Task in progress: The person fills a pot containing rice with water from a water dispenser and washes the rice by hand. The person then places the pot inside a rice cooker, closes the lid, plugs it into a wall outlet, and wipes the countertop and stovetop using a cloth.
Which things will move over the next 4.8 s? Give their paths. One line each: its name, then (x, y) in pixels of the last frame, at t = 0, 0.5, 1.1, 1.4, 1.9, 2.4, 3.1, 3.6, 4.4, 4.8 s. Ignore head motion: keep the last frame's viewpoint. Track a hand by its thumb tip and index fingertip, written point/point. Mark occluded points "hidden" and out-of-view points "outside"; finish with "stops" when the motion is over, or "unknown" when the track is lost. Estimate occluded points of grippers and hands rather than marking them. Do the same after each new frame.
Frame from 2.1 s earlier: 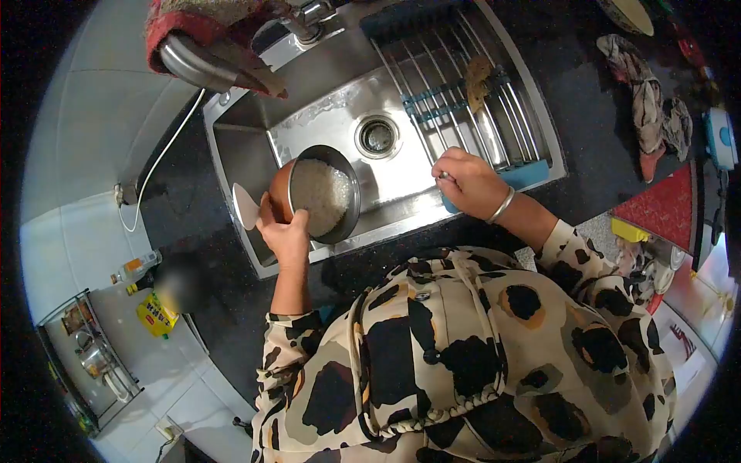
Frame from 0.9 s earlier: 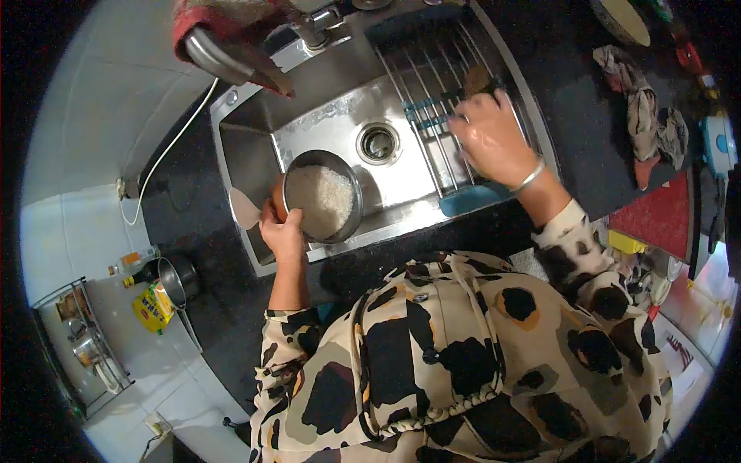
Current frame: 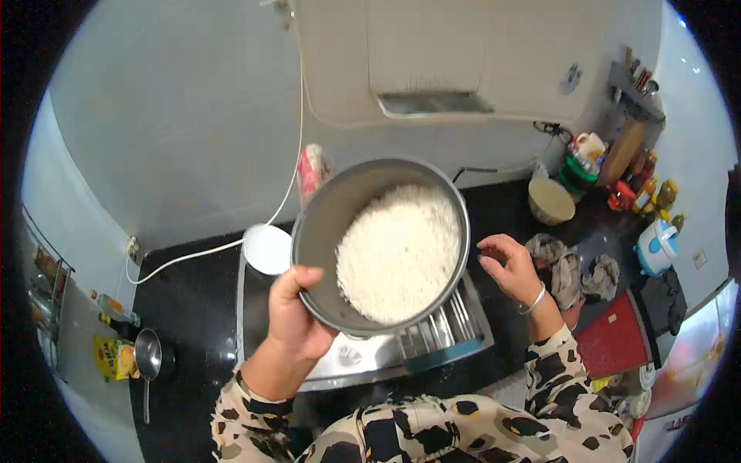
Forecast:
copper-colored inner pot with rice: (381, 247) (374, 82) (417, 82) (415, 87) (410, 78) (382, 76) (380, 73) (378, 72) (380, 84) (382, 76)
white plastic rice paddle: (270, 251) (231, 93) (270, 76) (276, 76) (259, 103) (238, 102) (237, 105) (240, 102) (253, 104) (248, 102)
left hand: (315, 271)/(344, 239) (307, 63)/(336, 78) (336, 33)/(370, 64) (347, 32)/(378, 64) (351, 39)/(362, 72) (318, 42)/(346, 65) (318, 49)/(332, 77) (319, 48)/(334, 75) (323, 47)/(343, 76) (319, 48)/(342, 75)
right hand: (483, 261)/(483, 247) (549, 133)/(549, 105) outside (467, 109)/(464, 69) (449, 78)/(446, 36) (466, 343)/(468, 324) (473, 355)/(475, 338) (492, 318)/(487, 300) (346, 40)/(302, 19) (359, 47)/(331, 21)

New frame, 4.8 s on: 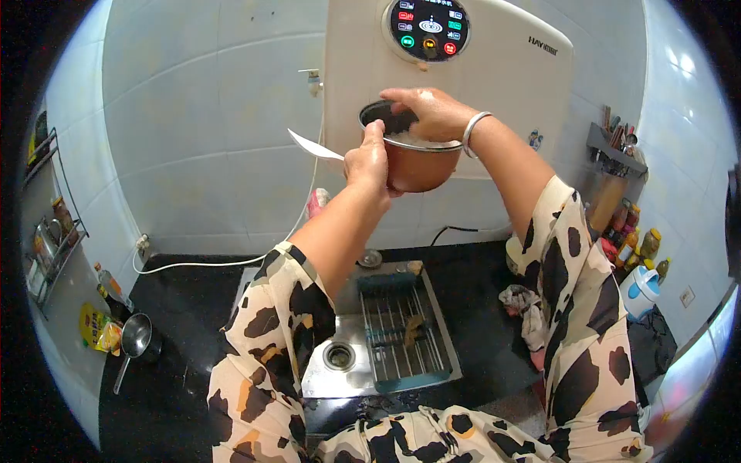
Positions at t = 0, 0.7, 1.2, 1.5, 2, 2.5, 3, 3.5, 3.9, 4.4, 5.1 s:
right hand: (405, 125)/(387, 101) (480, 323)/(479, 316) (466, 383)/(465, 379) (458, 379)/(457, 377) (619, 453)/outside (609, 459)/outside (601, 456)/outside (443, 388)/(443, 359) (444, 397)/(444, 380) (446, 401)/(445, 384) (448, 402)/(446, 386)

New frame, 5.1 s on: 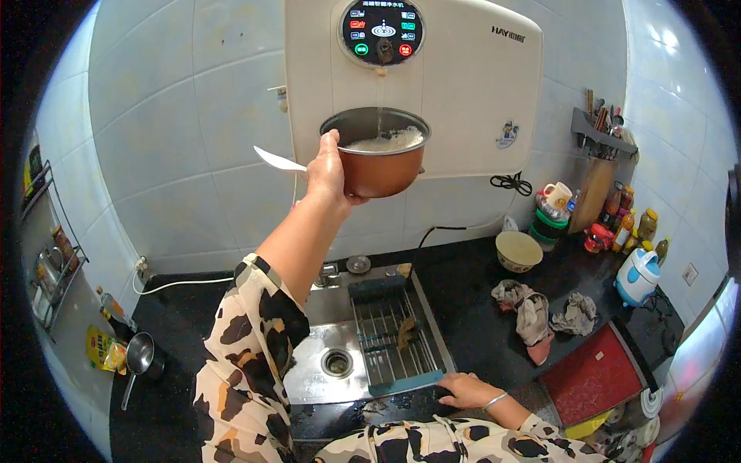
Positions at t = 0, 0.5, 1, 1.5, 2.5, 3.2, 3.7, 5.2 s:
right hand: (441, 402)/(439, 386) (475, 431)/(408, 421) (444, 334)/(443, 312) (437, 371)/(435, 354) (442, 383)/(440, 369) (442, 384)/(435, 363) (444, 370)/(440, 353) (434, 79)/(432, 84)

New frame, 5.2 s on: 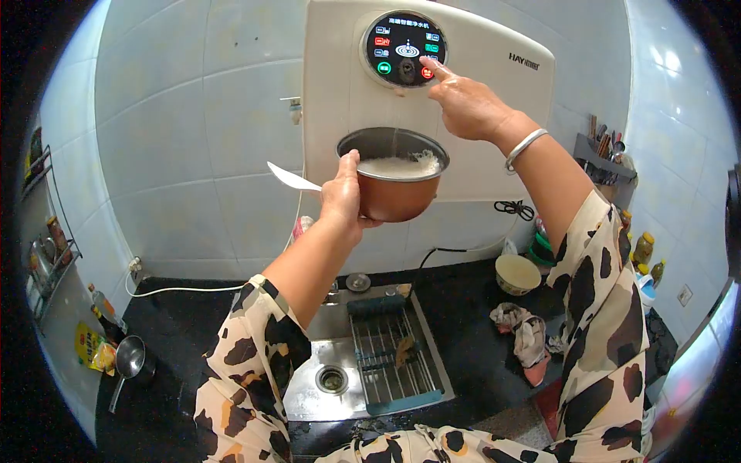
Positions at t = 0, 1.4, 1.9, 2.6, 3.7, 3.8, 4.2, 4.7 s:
copper-colored inner pot with rice: (395, 174) (396, 174) (395, 174) (384, 291) (378, 388) (378, 389) (371, 390) (372, 396)
white plastic rice paddle: (294, 179) (295, 181) (294, 180) (273, 284) (307, 388) (308, 387) (302, 386) (299, 389)
left hand: (354, 151)/(362, 173) (355, 150)/(363, 171) (358, 152)/(367, 170) (332, 291)/(351, 285) (352, 401)/(348, 384) (351, 403)/(351, 385) (343, 405)/(349, 386) (343, 413)/(349, 391)
right hand: (456, 105)/(453, 110) (436, 114)/(416, 96) (436, 103)/(417, 83) (459, 318)/(443, 285) (394, 391)/(385, 384) (388, 402)/(380, 395) (384, 389)/(364, 380) (390, 406)/(363, 397)

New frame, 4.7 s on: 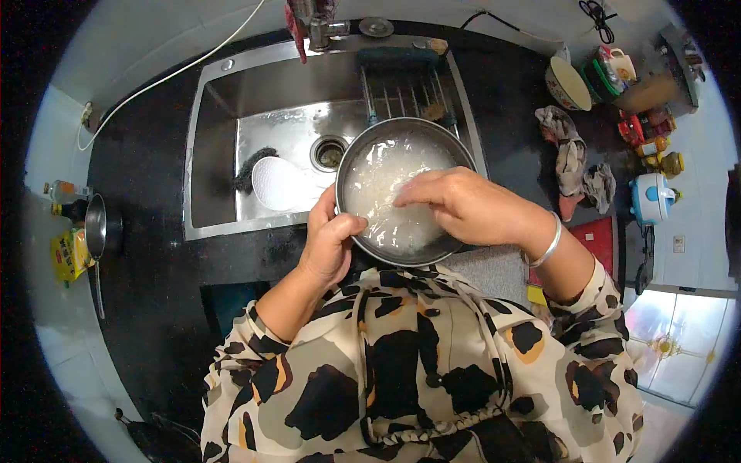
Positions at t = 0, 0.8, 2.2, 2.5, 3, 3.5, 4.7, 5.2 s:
copper-colored inner pot with rice: (406, 192) (404, 199) (422, 185) (405, 170) (387, 156) (402, 147) (455, 240) (416, 198)
white plastic rice paddle: (286, 185) (283, 189) (308, 175) (300, 182) (293, 182) (300, 162) (335, 193) (288, 190)
gray-brown and pink cloth: (567, 159) (567, 159) (567, 159) (565, 159) (557, 152) (598, 172) hidden (542, 228)
left hand: (360, 224)/(367, 181) (357, 227)/(363, 185) (372, 208)/(375, 180) (364, 196)/(369, 181) (357, 175)/(361, 173) (367, 178)/(367, 164) (405, 269)/(407, 215) (359, 222)/(366, 200)
right hand: (435, 214)/(393, 194) (450, 216)/(401, 196) (566, 169)/(576, 153) (573, 149)/(593, 137) (559, 152)/(571, 142) (619, 175)/(619, 170) (491, 211)/(459, 209) (578, 229)/(562, 212)

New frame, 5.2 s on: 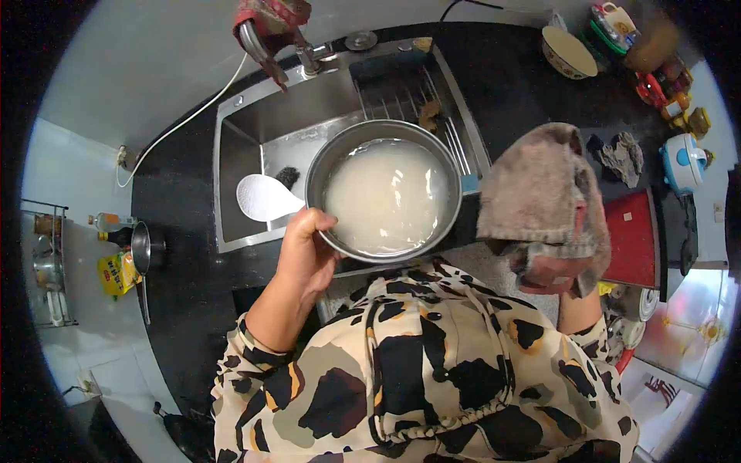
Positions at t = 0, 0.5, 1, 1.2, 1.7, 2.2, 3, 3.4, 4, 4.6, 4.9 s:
copper-colored inner pot with rice: (383, 192) (356, 177) (392, 205) (414, 232) (422, 243) (408, 202) (375, 184) (467, 256) (584, 264) (600, 196) (604, 131)
white plastic rice paddle: (269, 199) (256, 201) (261, 197) (278, 194) (284, 191) (291, 174) (258, 167) (348, 159) (572, 172) (579, 140) (593, 79)
gray-brown and pink cloth: (544, 208) (558, 208) (490, 149) (421, 118) (497, 183) (543, 233) (522, 186) (424, 136) (604, 332) (685, 210) (603, 127)
left hand: (327, 219)/(341, 200) (313, 199)/(332, 190) (325, 242)/(341, 195) (338, 262)/(363, 209) (343, 270)/(368, 211) (342, 218)/(366, 186) (313, 208)/(332, 171) (387, 259)/(422, 200) (581, 259)/(580, 221) (588, 195)/(580, 173) (604, 127)/(590, 111)
right hand: (583, 203)/(559, 187) (599, 191)/(579, 174) (509, 133)/(474, 114) (451, 130)/(421, 124) (480, 216)/(457, 214) (558, 229)/(542, 216) (547, 175)/(532, 158) (495, 174)/(467, 167) (598, 279)/(586, 269) (699, 196)/(691, 182) (618, 138)/(618, 123)

